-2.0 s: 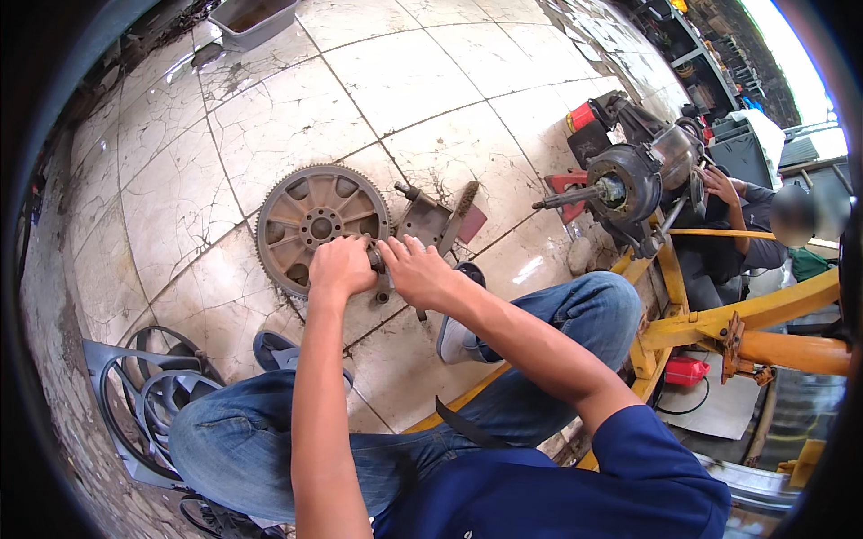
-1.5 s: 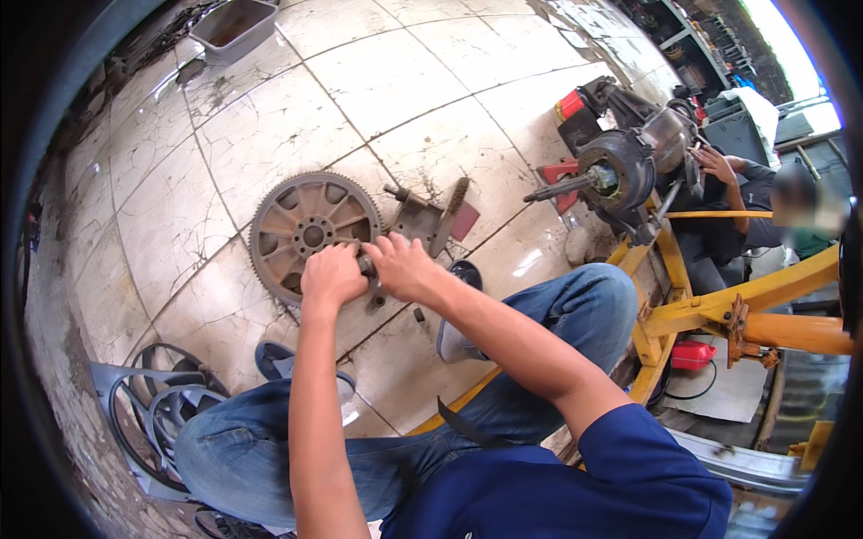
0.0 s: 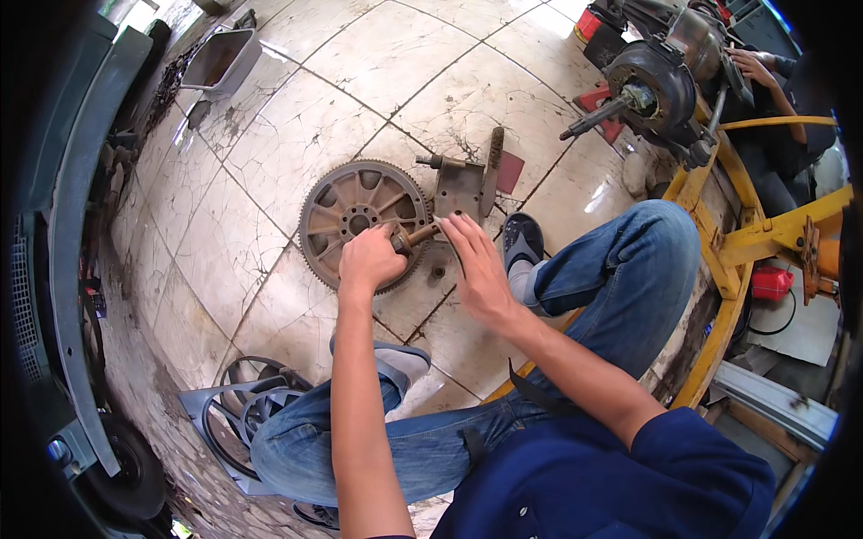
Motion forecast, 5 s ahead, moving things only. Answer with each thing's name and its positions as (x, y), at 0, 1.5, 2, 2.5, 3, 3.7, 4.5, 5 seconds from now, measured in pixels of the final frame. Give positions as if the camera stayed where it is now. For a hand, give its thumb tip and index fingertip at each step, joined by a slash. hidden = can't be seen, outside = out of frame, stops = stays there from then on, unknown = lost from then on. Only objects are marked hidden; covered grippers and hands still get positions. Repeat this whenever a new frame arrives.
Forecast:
grey piece of sandpaper: (440, 224) (434, 209) (424, 221) (424, 211) (429, 208) stops
right hand: (458, 265)/(443, 226) (457, 223)/(429, 194) (444, 238)/(411, 213) (438, 237)/(408, 208) (433, 239)/(403, 207) (431, 235)/(403, 204) stops

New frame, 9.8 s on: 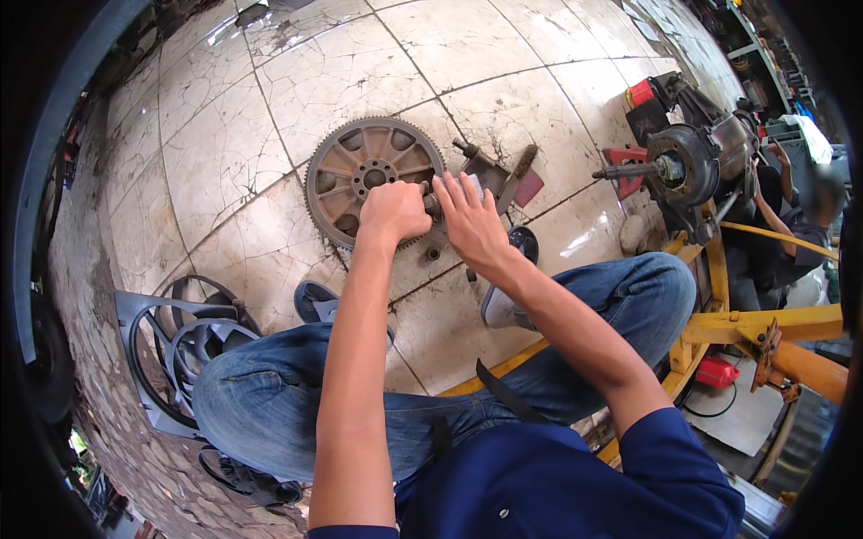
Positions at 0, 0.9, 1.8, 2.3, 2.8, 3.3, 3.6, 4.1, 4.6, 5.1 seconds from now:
grey piece of sandpaper: (465, 190) (469, 190) hidden hidden (468, 191) (460, 187) (465, 218) (464, 189) (447, 192) (492, 183)
left hand: (415, 212)/(415, 203) (417, 216)/(415, 205) (421, 221)/(414, 215) (420, 221)/(414, 213) (417, 220)/(409, 215) (414, 218)/(407, 212) (411, 215)/(403, 208) (404, 218)/(396, 211) (407, 213)/(401, 208) (411, 214)/(404, 208)
right hand: (449, 216)/(438, 179) (448, 217)/(438, 183) (455, 218)/(445, 202) (458, 222)/(442, 192) (451, 217)/(440, 180) (457, 216)/(441, 178) (465, 253)/(456, 211) (468, 230)/(467, 187) (473, 213)/(453, 175) (495, 213)/(502, 173)

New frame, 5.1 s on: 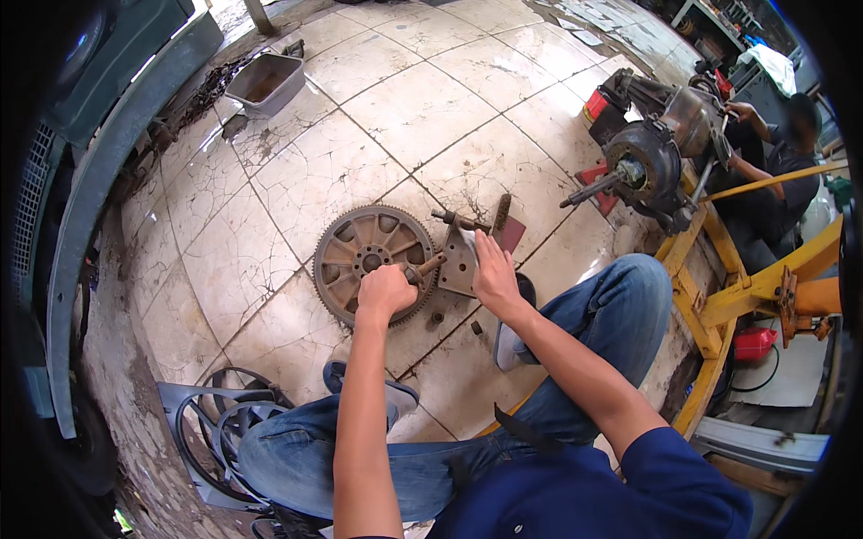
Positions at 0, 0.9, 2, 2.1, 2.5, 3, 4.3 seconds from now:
left hand: (406, 288)/(400, 284) (408, 293)/(406, 285) (410, 289)/(414, 272) (411, 288)/(415, 272) (410, 288)/(414, 271) (403, 289)/(406, 273) (407, 287)/(411, 266)
right hand: (479, 270)/(477, 233) (432, 284)/(426, 265) (440, 293)/(425, 266) (442, 294)/(426, 263) (436, 291)/(421, 259) (433, 280)/(417, 248) (440, 279)/(425, 245)

